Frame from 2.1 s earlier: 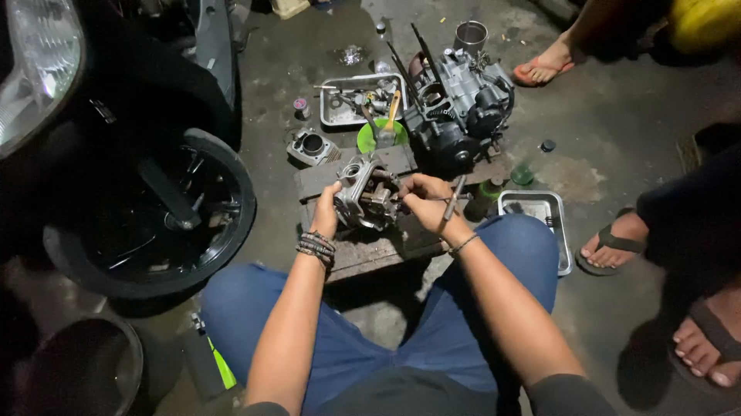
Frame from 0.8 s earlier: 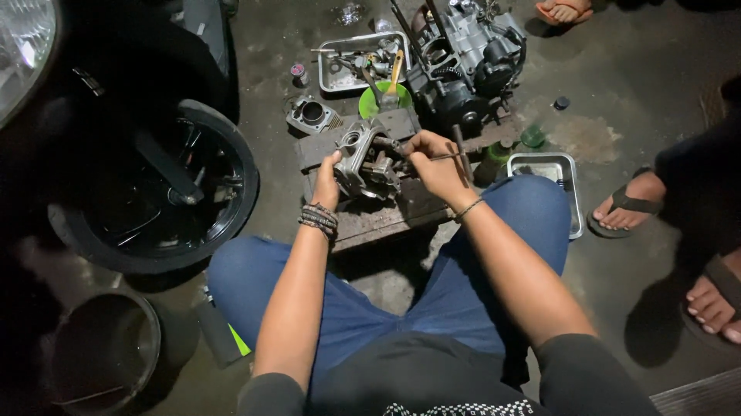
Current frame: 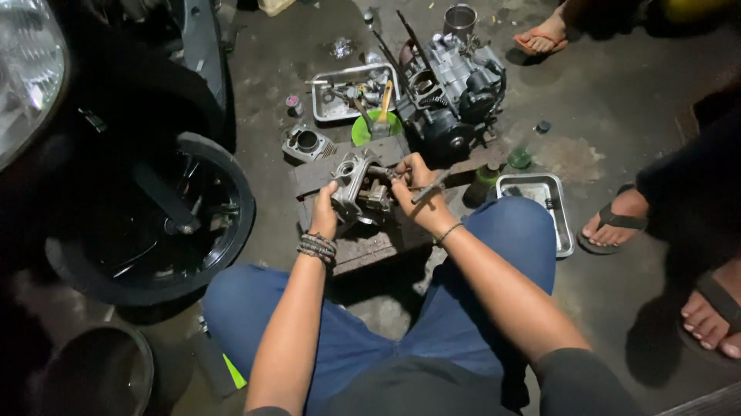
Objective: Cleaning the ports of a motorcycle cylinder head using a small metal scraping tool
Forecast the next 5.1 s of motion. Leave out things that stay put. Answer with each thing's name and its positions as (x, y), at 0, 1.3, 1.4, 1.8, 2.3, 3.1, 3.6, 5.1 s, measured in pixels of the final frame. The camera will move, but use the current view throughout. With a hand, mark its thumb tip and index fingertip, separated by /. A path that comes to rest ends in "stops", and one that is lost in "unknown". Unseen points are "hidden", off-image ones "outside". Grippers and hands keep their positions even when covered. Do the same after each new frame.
right hand: (398, 182)/(400, 172) (402, 175)/(402, 168) (401, 177)/(401, 170) (394, 175)/(393, 168) (402, 179)/(399, 177) (407, 180)/(399, 175) (405, 181)/(397, 177) (391, 186)/(387, 184)

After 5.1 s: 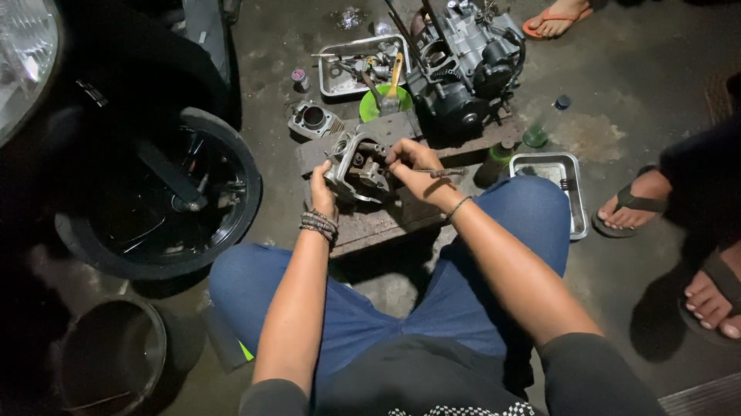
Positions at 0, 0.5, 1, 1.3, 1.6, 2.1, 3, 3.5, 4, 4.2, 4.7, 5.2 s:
silver motorcycle cylinder head: (358, 169) (360, 167) (363, 171) (366, 169) (366, 161) (371, 166) (382, 160) (383, 158) (377, 160) stops
T-handle metal scraping tool: (421, 171) (423, 175) (418, 173) (421, 173) (431, 172) (431, 177) (444, 168) (446, 173) (447, 166) (444, 183) (439, 170) (440, 177)
left hand: (324, 159)/(331, 159) (323, 158)/(332, 160) (319, 158)/(330, 162) (327, 154)/(340, 159) (331, 151)/(344, 153) (333, 146)/(347, 155) (353, 142)/(361, 147) (354, 133)/(360, 144) (347, 135)/(350, 138) (344, 135)/(347, 139) (343, 138)/(349, 144) (346, 140)/(348, 141)
right hand: (394, 162)/(390, 160) (395, 161)/(390, 157) (392, 166)/(390, 160) (394, 166)/(391, 159) (395, 165)/(393, 158) (405, 163)/(401, 161) (415, 164)/(409, 162) (419, 163)/(414, 158) (422, 161)/(414, 158) (418, 164)/(413, 161) (411, 166)/(407, 163) (412, 164)/(407, 158)

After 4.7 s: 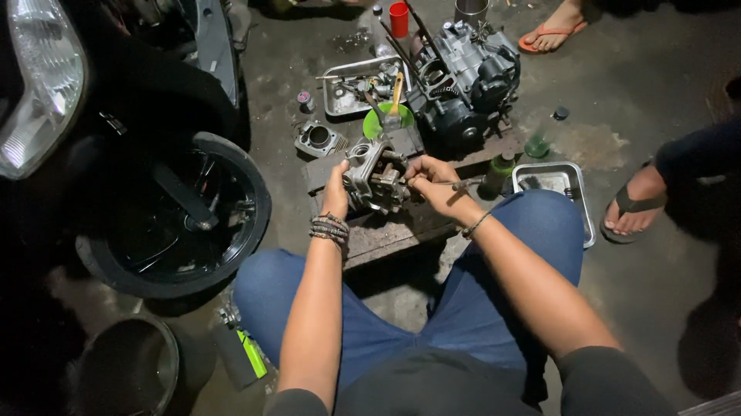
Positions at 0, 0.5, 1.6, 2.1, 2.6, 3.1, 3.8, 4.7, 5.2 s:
silver motorcycle cylinder head: (375, 176) (377, 178) (372, 179) (366, 181) (365, 193) (368, 187) (365, 185) (373, 184) (378, 184)
T-handle metal scraping tool: (440, 183) (441, 189) (435, 187) (437, 184) (424, 189) (439, 183) (428, 184) (440, 181) (448, 180)
left hand: (345, 155)/(351, 161) (348, 157)/(350, 158) (343, 159)/(347, 161) (337, 159)/(340, 164) (334, 166)/(335, 167) (332, 167)/(341, 175) (330, 173)/(341, 179) (337, 168)/(350, 176) (339, 165)/(352, 170)
right hand: (412, 180)/(408, 177) (413, 178)/(408, 172) (410, 181)/(404, 178) (412, 180)/(405, 177) (400, 188)/(393, 185) (406, 185)/(401, 183) (404, 181)/(397, 181) (411, 182)/(402, 180) (416, 181)/(408, 180)

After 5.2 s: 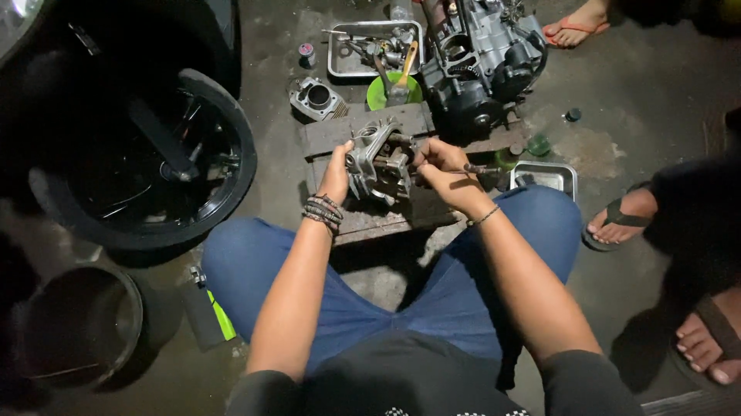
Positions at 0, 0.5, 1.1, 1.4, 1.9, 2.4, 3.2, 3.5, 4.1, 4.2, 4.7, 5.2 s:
T-handle metal scraping tool: (461, 171) (455, 165) (453, 173) (451, 174) (440, 194) (432, 190) (435, 175) (434, 178) (440, 169) stops
left hand: (342, 137)/(353, 144) (359, 136)/(367, 157) (347, 137)/(357, 147) (340, 135)/(350, 144) (335, 142)/(344, 152) (335, 142)/(345, 154) (336, 148)/(349, 154) (336, 148)/(347, 155) (341, 142)/(346, 154) stops
right hand: (426, 168)/(418, 165) (429, 164)/(422, 159) (424, 166)/(421, 161) (425, 168)/(419, 167) (419, 176)/(414, 172) (408, 171)/(406, 168) (414, 160)/(410, 158) (414, 160)/(411, 156) (412, 156)/(407, 153) (413, 154)/(409, 150) (413, 159)/(407, 157) (415, 155)/(410, 150)

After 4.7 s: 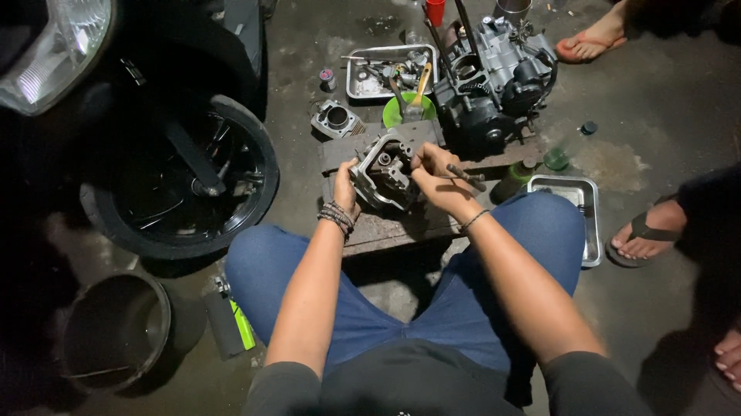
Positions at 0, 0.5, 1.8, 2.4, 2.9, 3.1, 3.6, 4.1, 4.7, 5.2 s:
silver motorcycle cylinder head: (386, 171) (387, 170) (392, 165) (385, 167) (377, 170) (378, 166) (376, 161) (436, 187) (428, 184) (393, 162)
T-handle metal scraping tool: (447, 177) (447, 179) (478, 175) (494, 162) (484, 164) (482, 162) (489, 170) (495, 179) (498, 170) (469, 179)
left hand: (352, 156)/(359, 168) (353, 157)/(360, 168) (352, 156)/(371, 159) (340, 156)/(352, 173) (353, 156)/(349, 167) (351, 157)/(349, 165) (365, 170)/(343, 154) (429, 205)/(446, 192) (414, 198)/(419, 191) (387, 177)/(361, 153)
right hand: (420, 169)/(415, 167) (422, 166)/(417, 160) (451, 158)/(449, 146) (482, 139)/(477, 135) (465, 142)/(463, 138) (468, 139)/(463, 138) (474, 146)/(459, 140) (470, 139)/(439, 141) (489, 135)/(457, 153) (442, 142)/(429, 140)

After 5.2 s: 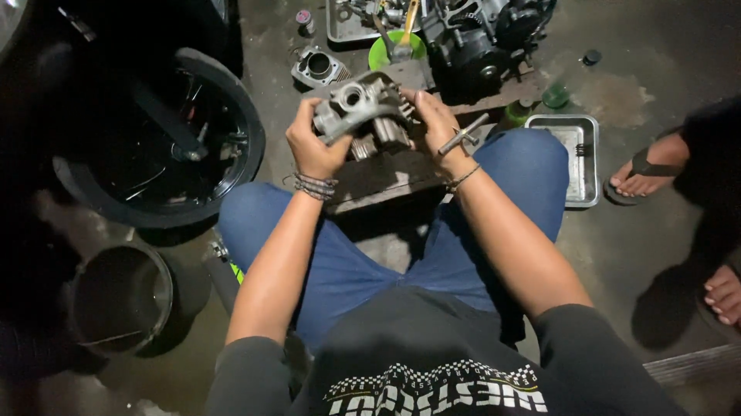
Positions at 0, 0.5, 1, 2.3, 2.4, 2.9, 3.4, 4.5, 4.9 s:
silver motorcycle cylinder head: (365, 113) (360, 114) (361, 128) (369, 126) (369, 126) (373, 130) (372, 129) (367, 124) (367, 127)
T-handle metal scraping tool: (449, 127) (463, 121) (467, 142) (423, 166) (429, 162) (426, 160) (431, 151) (438, 148) (448, 149)
left hand: (357, 130)/(328, 105) (330, 105)/(331, 112) (335, 113)/(338, 131) (348, 102)/(337, 117) (344, 103)/(331, 115) (355, 104)/(333, 107) (352, 102)/(333, 109) (335, 103)/(331, 111) (333, 101)/(317, 90)
right hand: (418, 87)/(405, 87) (433, 87)/(421, 73) (427, 126)/(411, 115) (396, 156)/(393, 152) (401, 149)/(399, 146) (398, 154)/(396, 154) (405, 145)/(402, 145) (407, 149)/(396, 141) (413, 142)/(408, 138)

